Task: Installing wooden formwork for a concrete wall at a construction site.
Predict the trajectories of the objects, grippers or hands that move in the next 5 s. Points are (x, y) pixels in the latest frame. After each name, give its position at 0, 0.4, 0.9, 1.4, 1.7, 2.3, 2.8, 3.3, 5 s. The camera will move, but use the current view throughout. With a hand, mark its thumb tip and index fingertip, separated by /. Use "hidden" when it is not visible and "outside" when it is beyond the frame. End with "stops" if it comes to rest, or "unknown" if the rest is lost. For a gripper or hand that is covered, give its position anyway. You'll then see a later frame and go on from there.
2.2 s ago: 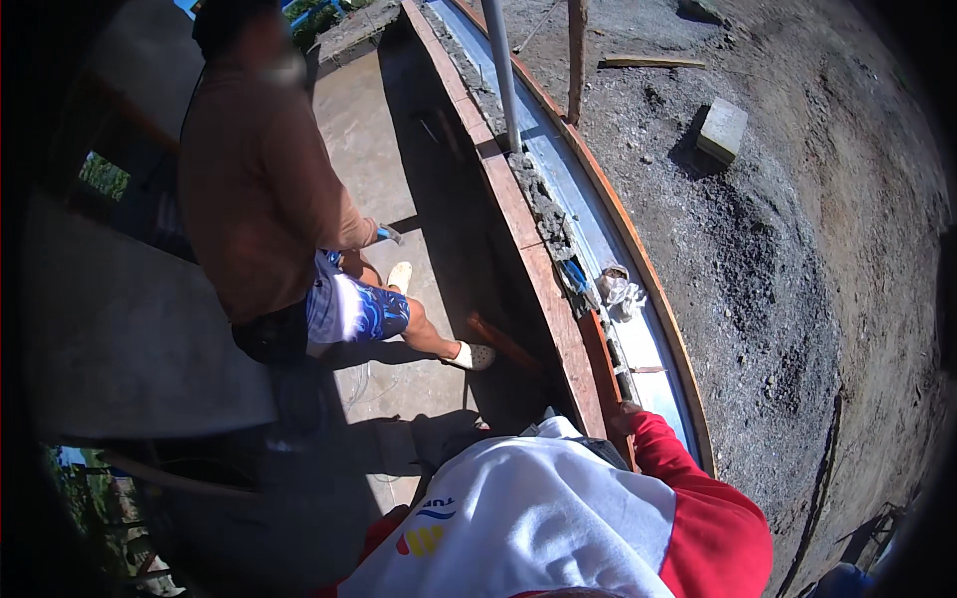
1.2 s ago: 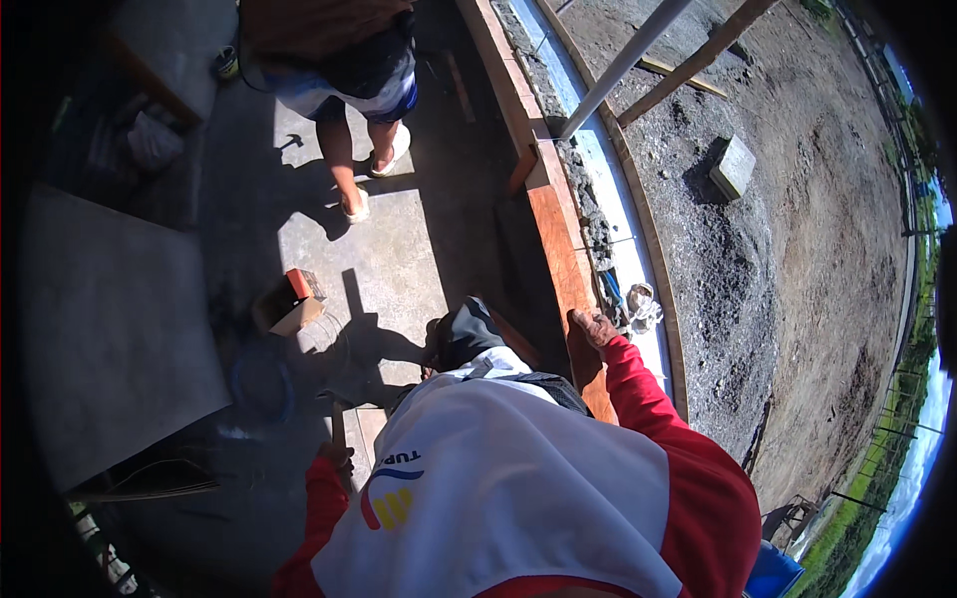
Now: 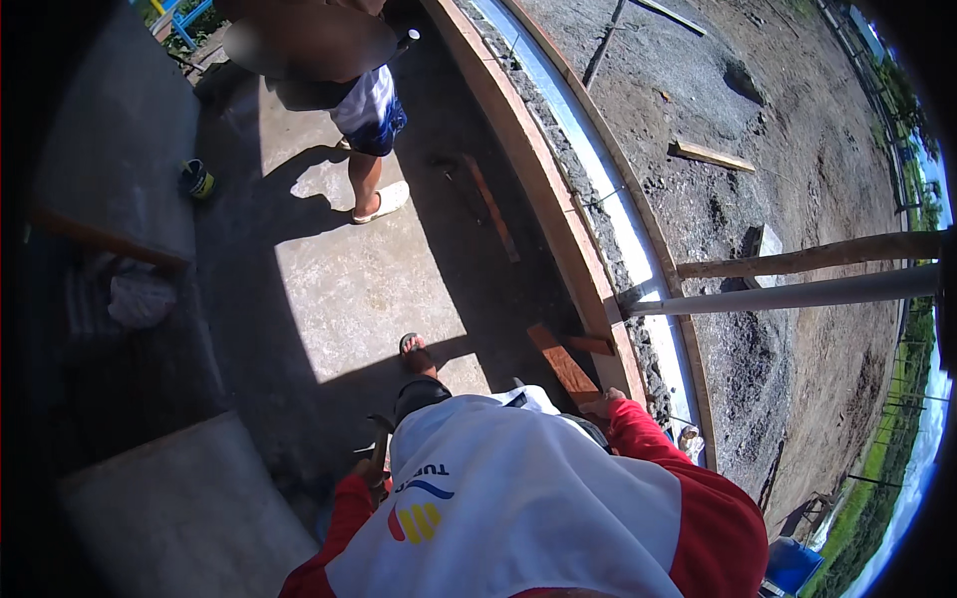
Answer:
reddish-brown wooden plank: (580, 389) (554, 333) (553, 294) (567, 259) (560, 253) (540, 235) (522, 245) (521, 191) (513, 154)
claw hammer with wooden handle: (378, 453) (314, 369) (346, 342) (368, 291) (346, 285) (312, 221) (342, 212) (393, 176) (503, 148)
left hand: (382, 468)/(367, 462) (326, 397)/(311, 395) (342, 369)/(325, 365) (365, 317)/(346, 316) (338, 307)/(324, 299) (303, 243)/(296, 234) (323, 228)/(317, 219) (390, 190)/(390, 183) (514, 139)/(510, 153)
right hand: (582, 409)/(608, 397) (553, 356)/(576, 355) (560, 299)/(564, 299) (580, 251)/(566, 260) (567, 248)/(558, 256) (531, 212)/(535, 225) (513, 238)/(535, 246) (542, 287)/(553, 246) (560, 227)/(566, 227)

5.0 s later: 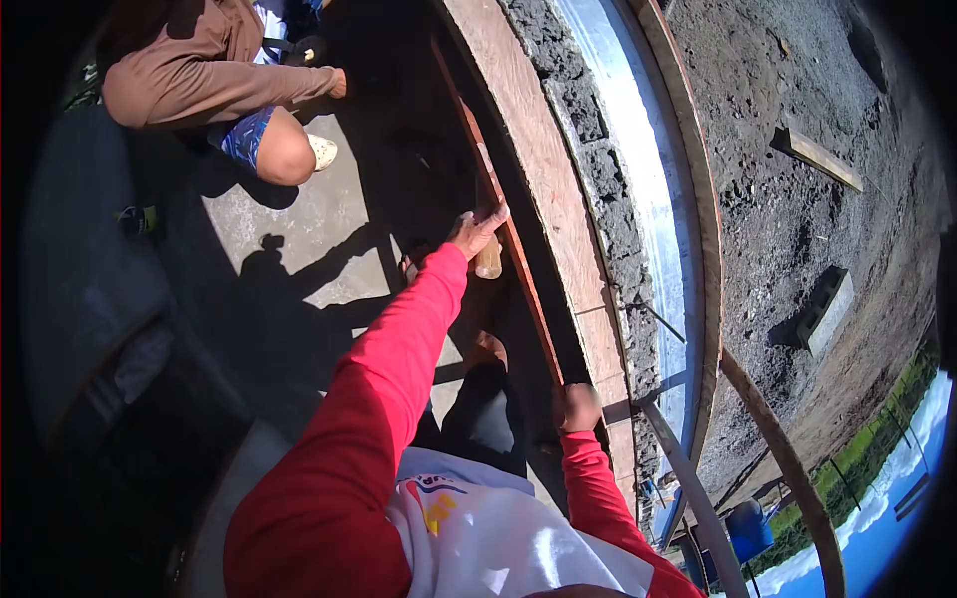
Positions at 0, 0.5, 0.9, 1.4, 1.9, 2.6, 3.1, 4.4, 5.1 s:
reddish-brown wooden plank: (507, 227) (523, 188) (518, 171) (506, 164) (514, 166) (506, 138) (502, 131) hidden (494, 125)
claw hammer with wooden handle: (486, 221) (507, 199) (512, 202) (507, 204) (506, 195) (514, 192) (509, 188) (426, 282) (429, 299)
left hand: (507, 210)/(503, 218) (517, 199)/(510, 193) (516, 221)/(516, 210) (503, 212)/(508, 205) (520, 197)/(510, 200) (525, 207)/(520, 206) (525, 200)/(521, 201) (434, 307)/(421, 288) (447, 332)/(428, 323)
right hand: (564, 393)/(572, 400) (569, 351)/(586, 341) (549, 280)/(563, 253) (555, 281)/(563, 258) (558, 276)/(565, 259) (556, 276)/(565, 257) (547, 266)/(564, 266) (555, 266)/(561, 244) (561, 266)/(560, 249)

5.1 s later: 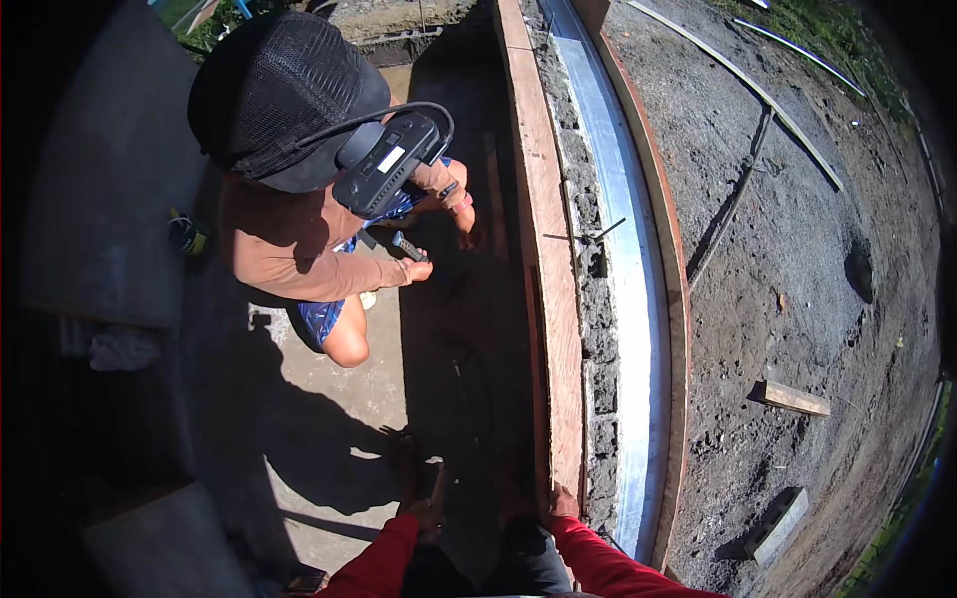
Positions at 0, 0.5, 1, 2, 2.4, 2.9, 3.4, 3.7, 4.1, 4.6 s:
reddish-brown wooden plank: (537, 381) (537, 381) hidden hidden (539, 411) (537, 395) stops
claw hammer with wooden handle: (437, 490) (438, 489) (469, 490) (473, 489) (446, 508) (451, 479) (465, 463) (471, 457) (476, 467) (473, 477)
left hand: (445, 520)/(427, 507) (445, 518)/(433, 503) (460, 521)/(455, 501) (473, 516)/(459, 506) (445, 550)/(440, 530) (457, 519)/(452, 502) (473, 499)/(469, 484) (476, 499)/(471, 488) (482, 504)/(476, 494) (479, 514)/(476, 498)
right hand: (552, 498)/(554, 484) (549, 499)/(555, 483) (554, 522)/(566, 504) (579, 558)/(582, 550) (565, 526)/(574, 509) (544, 467)/(552, 461) stops

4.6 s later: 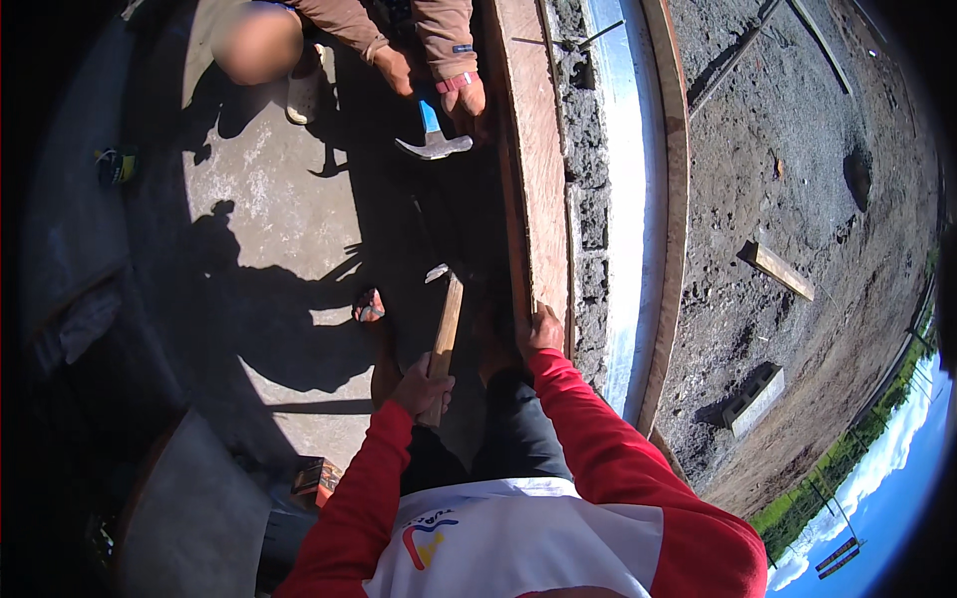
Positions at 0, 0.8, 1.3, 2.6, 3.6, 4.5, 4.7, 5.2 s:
reddish-brown wooden plank: (514, 218) (514, 224) (514, 222) (516, 231) (516, 248) stops
claw hammer with wooden handle: (444, 336) (438, 349) (435, 357) (431, 368) (427, 374) stops
left hand: (456, 383)/(451, 362) (449, 392)/(445, 372) (446, 397)/(441, 382) (442, 407)/(438, 389) (438, 410)/(433, 396) (431, 413)/(426, 397) stops

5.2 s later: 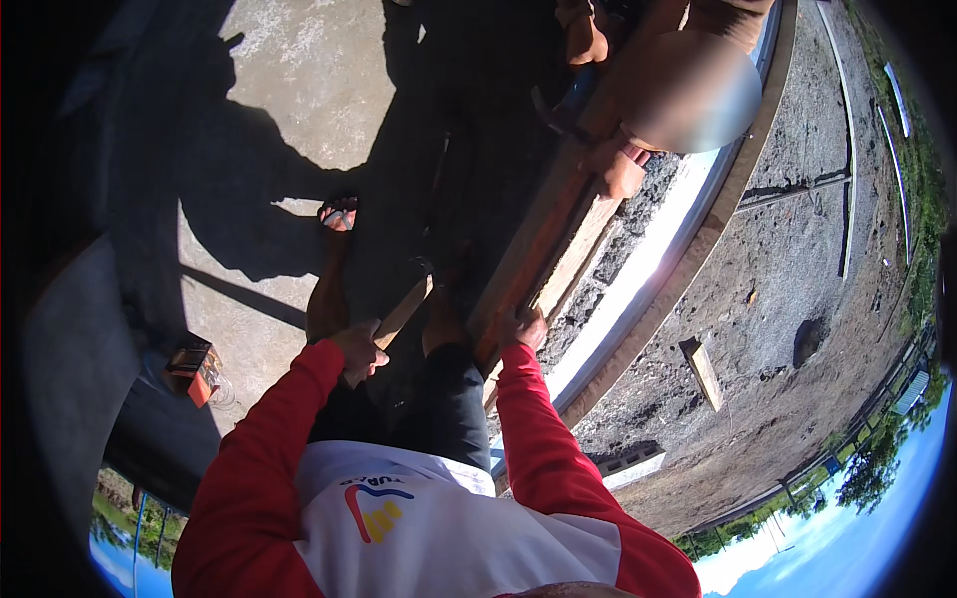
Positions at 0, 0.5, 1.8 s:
claw hammer with wooden handle: (396, 320) (396, 319) (429, 368)
left hand: (386, 360)/(381, 334) (385, 359)/(382, 336) (424, 406)/(414, 348)
right hand: (513, 306)/(521, 311) (514, 306)/(521, 311) (443, 428)/(468, 422)

